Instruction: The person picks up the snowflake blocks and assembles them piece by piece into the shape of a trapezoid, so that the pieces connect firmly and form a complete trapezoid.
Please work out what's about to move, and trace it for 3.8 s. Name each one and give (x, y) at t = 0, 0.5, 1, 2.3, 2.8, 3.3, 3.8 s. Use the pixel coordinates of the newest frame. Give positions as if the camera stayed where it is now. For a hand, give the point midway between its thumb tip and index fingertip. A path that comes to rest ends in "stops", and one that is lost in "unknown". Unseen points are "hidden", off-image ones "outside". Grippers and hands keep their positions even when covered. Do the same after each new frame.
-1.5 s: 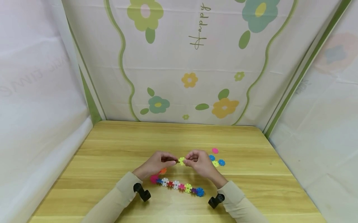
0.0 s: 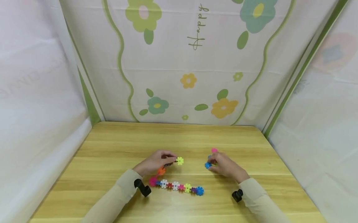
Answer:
blue snowflake block: (208, 165) (208, 164) (204, 165) (183, 162) stops
right hand: (209, 169) (208, 166) (206, 166) (184, 166) (183, 167) (198, 162) (218, 165)

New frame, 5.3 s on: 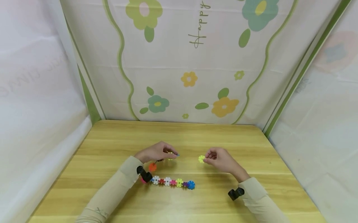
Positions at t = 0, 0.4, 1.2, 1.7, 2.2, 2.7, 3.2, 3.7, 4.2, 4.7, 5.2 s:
yellow snowflake block: (201, 159) (188, 158) (184, 159) (182, 158) (182, 160) (182, 160) (181, 161) stops
blue snowflake block: (211, 157) (211, 157) (211, 157) (211, 157) (211, 157) (211, 157) (211, 157) (194, 162) (185, 165) (184, 164) (182, 164)
right hand: (205, 162) (191, 160) (185, 160) (184, 160) (191, 157) (214, 159) (212, 160) (197, 166) (188, 170) (185, 169) (182, 168)

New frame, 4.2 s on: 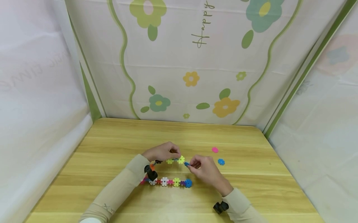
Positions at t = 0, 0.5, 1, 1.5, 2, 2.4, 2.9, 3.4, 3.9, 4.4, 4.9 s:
blue snowflake block: (222, 162) (222, 162) (222, 162) (221, 162) (221, 162) (221, 162) (206, 166) (191, 167) (187, 165) stops
right hand: (189, 169) (186, 168) (183, 167) (210, 161) (222, 164) (222, 165) (208, 167) (192, 168) (188, 167) (189, 165) (217, 151)

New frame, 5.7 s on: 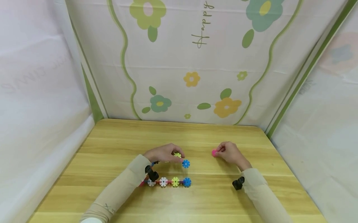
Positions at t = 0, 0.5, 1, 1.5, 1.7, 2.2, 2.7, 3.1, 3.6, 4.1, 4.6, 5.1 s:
multicolored snowflake block chain: (163, 182) (164, 182) (164, 181) (162, 181) (162, 181) (162, 182) (162, 182) (162, 182) (165, 180) (175, 178) (183, 175) (185, 173)
yellow snowflake block: (177, 155) (178, 154) hidden hidden hidden (176, 155) (175, 155) (175, 155) (172, 152) (170, 155) stops
blue snowflake block: (186, 164) (186, 163) (185, 163) (184, 164) (183, 163) (183, 164) (183, 163) (183, 163) (180, 160) (180, 153) (177, 150) (178, 150)
pink snowflake block: (215, 152) (205, 160) (192, 168) (188, 169) (187, 168) (187, 169) (187, 167) (187, 167) (185, 163) (186, 154) (183, 147) (181, 148)
left hand: (184, 161) (185, 159) (185, 161) (184, 162) (183, 162) (183, 163) (183, 162) (183, 162) (180, 158) (177, 153) (179, 149) (180, 150)
right hand: (216, 154) (207, 163) (194, 172) (189, 173) (187, 173) (187, 172) (187, 170) (188, 180) (188, 175) (192, 159) (190, 149) (190, 146)

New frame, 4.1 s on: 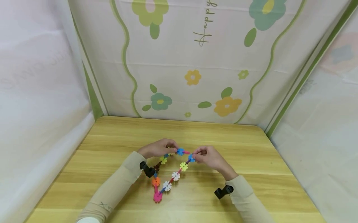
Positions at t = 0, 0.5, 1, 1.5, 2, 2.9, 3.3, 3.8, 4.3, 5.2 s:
multicolored snowflake block chain: (176, 176) (183, 173) (186, 171) (186, 171) (188, 169) stops
yellow snowflake block: (163, 160) (166, 164) (166, 165) (168, 165) (169, 164) (170, 163) stops
pink snowflake block: (187, 152) (183, 146) (182, 146) (184, 145) (185, 145) stops
left hand: (178, 151) (180, 147) (180, 148) (182, 149) (184, 147) (185, 146) (184, 146) (184, 145) (185, 145) (186, 146)
right hand: (192, 157) (191, 148) (190, 144) (190, 143) (190, 143) (191, 143) stops

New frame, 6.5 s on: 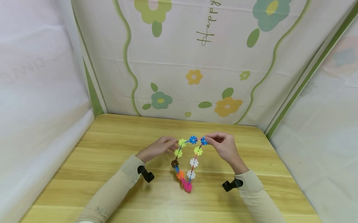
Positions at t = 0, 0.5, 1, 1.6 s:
multicolored snowflake block chain: (194, 162) (198, 155) (198, 155) (187, 151)
yellow snowflake block: (178, 153) (186, 142) (187, 140) (188, 135)
blue snowflake block: (180, 148) (189, 137) (191, 137) (192, 135)
yellow snowflake block: (182, 143) (193, 133) (196, 133) (197, 135)
blue snowflake block: (187, 141) (199, 133) (201, 133) (201, 139)
blue snowflake block: (194, 140) (204, 134) (207, 135) (204, 143)
pink snowflake block: (199, 140) (210, 135) (212, 137) (207, 147)
left hand: (177, 141) (181, 169) (178, 162) (169, 143)
right hand: (206, 139) (218, 135) (220, 139) (212, 153)

